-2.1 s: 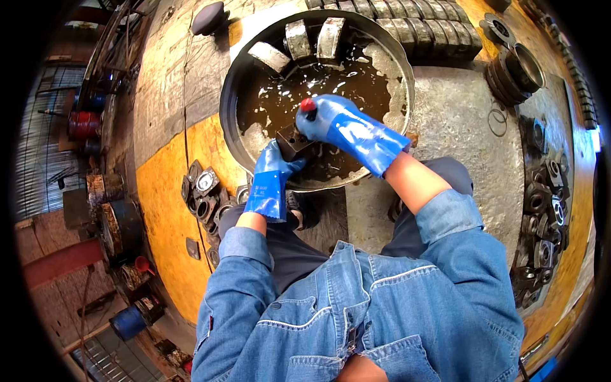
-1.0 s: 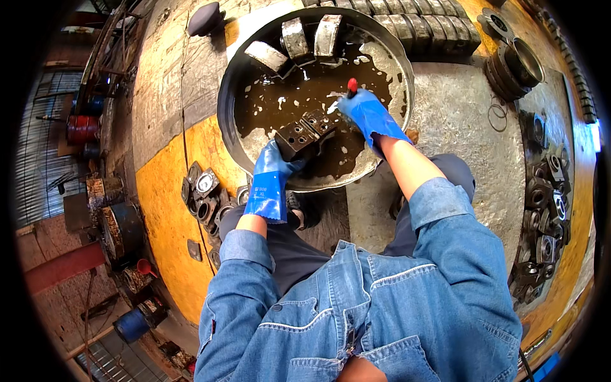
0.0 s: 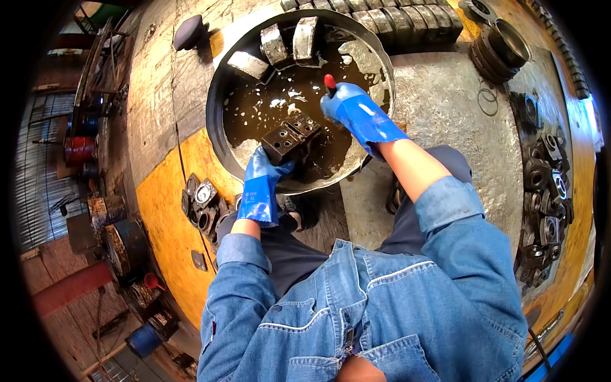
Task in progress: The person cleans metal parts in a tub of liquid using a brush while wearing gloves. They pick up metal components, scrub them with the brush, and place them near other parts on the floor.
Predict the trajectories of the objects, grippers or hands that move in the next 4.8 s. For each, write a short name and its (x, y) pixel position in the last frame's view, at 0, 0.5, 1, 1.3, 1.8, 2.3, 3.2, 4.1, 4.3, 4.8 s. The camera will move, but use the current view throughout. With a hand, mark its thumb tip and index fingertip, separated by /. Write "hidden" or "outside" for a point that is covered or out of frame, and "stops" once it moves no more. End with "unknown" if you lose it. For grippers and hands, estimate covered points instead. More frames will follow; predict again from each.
red-handled brush: (331, 94) (297, 97) (313, 118) (346, 104) (330, 105) (316, 100) (315, 107) (367, 70) (377, 64) (377, 64)
metal bearing housing: (291, 138) (288, 139) (290, 140) (293, 135) (292, 136) (292, 136) (290, 137) (304, 133) (299, 136) (313, 143)
left hand: (293, 161)/(277, 143) (294, 162)/(274, 144) (295, 162)/(275, 144) (293, 158)/(275, 140) (294, 159)/(276, 143) (293, 162)/(274, 143) (295, 162)/(278, 141) (307, 134)/(309, 137) (293, 135)/(294, 140) (303, 126)/(312, 131)
right hand: (325, 102)/(331, 106) (292, 94)/(298, 106) (307, 122)/(317, 125) (344, 102)/(353, 108) (326, 109)/(327, 111) (310, 101)/(306, 100) (309, 115)/(303, 111) (322, 141)/(332, 138) (316, 168)/(329, 159) (320, 143)/(319, 140)

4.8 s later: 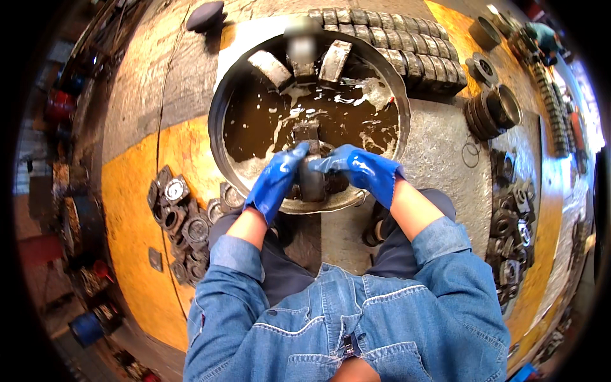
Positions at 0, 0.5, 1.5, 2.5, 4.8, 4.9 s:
metal bearing housing: (310, 167) (320, 175) (333, 178) (325, 171) (331, 190) (330, 192)
left hand: (305, 149)/(310, 155) (297, 161)/(300, 139) (317, 145)/(328, 135) (307, 135)/(323, 136) (311, 144)/(328, 148) (312, 144)/(328, 149)
right hand: (319, 169)/(316, 165) (307, 158)/(314, 159) (308, 172)/(321, 162) (298, 182)/(329, 164) (302, 186)/(330, 167) (301, 188)/(328, 170)

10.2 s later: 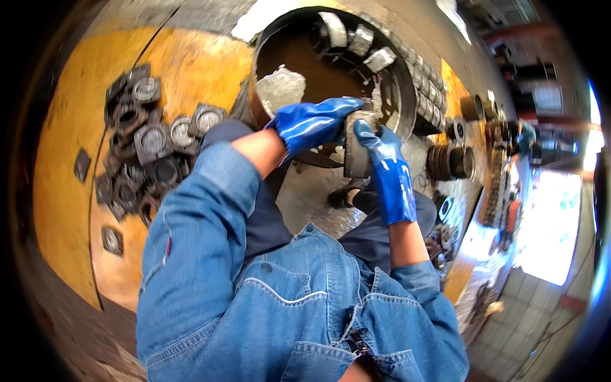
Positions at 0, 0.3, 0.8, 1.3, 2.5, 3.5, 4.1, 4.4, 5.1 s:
metal bearing housing: (360, 144) (348, 113) (330, 105) (456, 135) hidden hidden hidden hidden hidden
metal bearing housing: (331, 31) (331, 31) (331, 31) (331, 31) (331, 31) (314, 39) (303, 83) (307, 100) (324, 96)
left hand: (359, 105)/(366, 115) (341, 92)/(351, 103) (302, 77)/(292, 83) (453, 121)/(436, 123) (313, 72)/(308, 79) (305, 23)/(303, 38) (300, 57)/(293, 69) (303, 77)/(288, 91) (319, 102)/(304, 81)
right hand: (354, 126)/(363, 128) (349, 119)/(362, 99) (362, 128)/(350, 130) (467, 161)/(453, 154) (367, 112)/(370, 105) (379, 112)/(373, 124) (360, 159)/(355, 152) (346, 168)/(345, 166) (387, 114)/(383, 114)

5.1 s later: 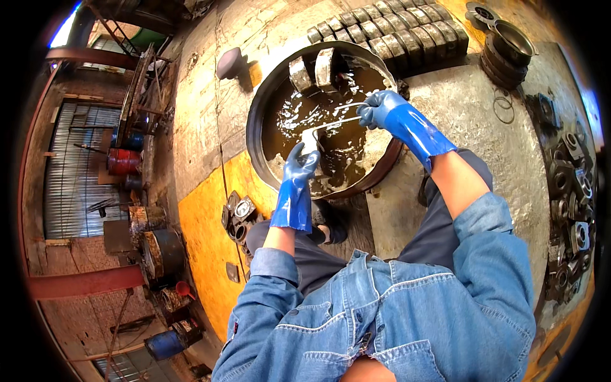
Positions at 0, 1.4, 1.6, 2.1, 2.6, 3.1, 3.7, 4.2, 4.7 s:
metal bearing housing: (311, 148) (299, 152) stops
thin metal scraper tool: (341, 121) (328, 145) (328, 146) (327, 152) (333, 155) (332, 154) (328, 165) (333, 165) (334, 160)
left hand: (316, 153)/(303, 143) (306, 159)/(289, 153) (304, 159)/(287, 154) (290, 148)/(296, 157) (296, 148)/(293, 155) (293, 148)/(294, 155) (293, 150)/(295, 159) (295, 148)/(297, 158) (294, 145)/(296, 154)
right hand: (362, 111)/(360, 113) (348, 158)/(348, 152) (348, 153)/(351, 153) (345, 159)/(346, 154) (346, 164)/(348, 161) (348, 164)/(351, 162) (347, 172)/(348, 168) (353, 175)/(355, 172) (351, 165)/(352, 163)

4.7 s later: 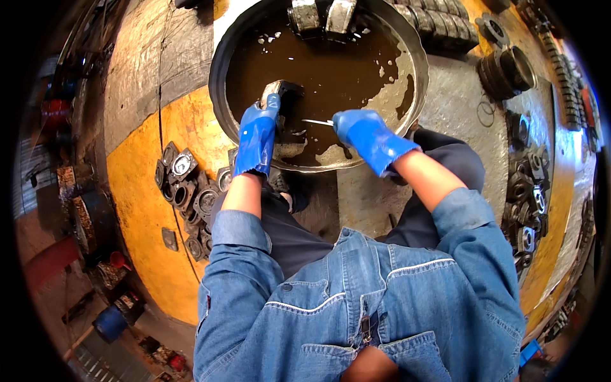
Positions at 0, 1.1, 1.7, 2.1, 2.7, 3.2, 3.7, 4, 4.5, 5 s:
red-handled brush: hidden hidden hidden (354, 66) (303, 80) (305, 75) (313, 84) (293, 121) (299, 118) (320, 96)
left hand: (275, 95)/(268, 106) (267, 95)/(275, 106) (265, 109)/(255, 117) (253, 100)/(266, 106) (253, 114)/(244, 102) (258, 113)/(250, 101) (257, 110)/(253, 103) (259, 117)/(252, 100) (260, 114)/(255, 99) (268, 110)/(266, 97)
right hand: (345, 133)/(342, 129) (369, 60)/(383, 51) (358, 39)/(363, 42) (355, 57)/(347, 62) (299, 80)/(295, 79) (300, 74)/(299, 76) (323, 69)/(315, 72) (293, 108)/(284, 116) (298, 104)/(288, 108) (312, 96)/(313, 98)

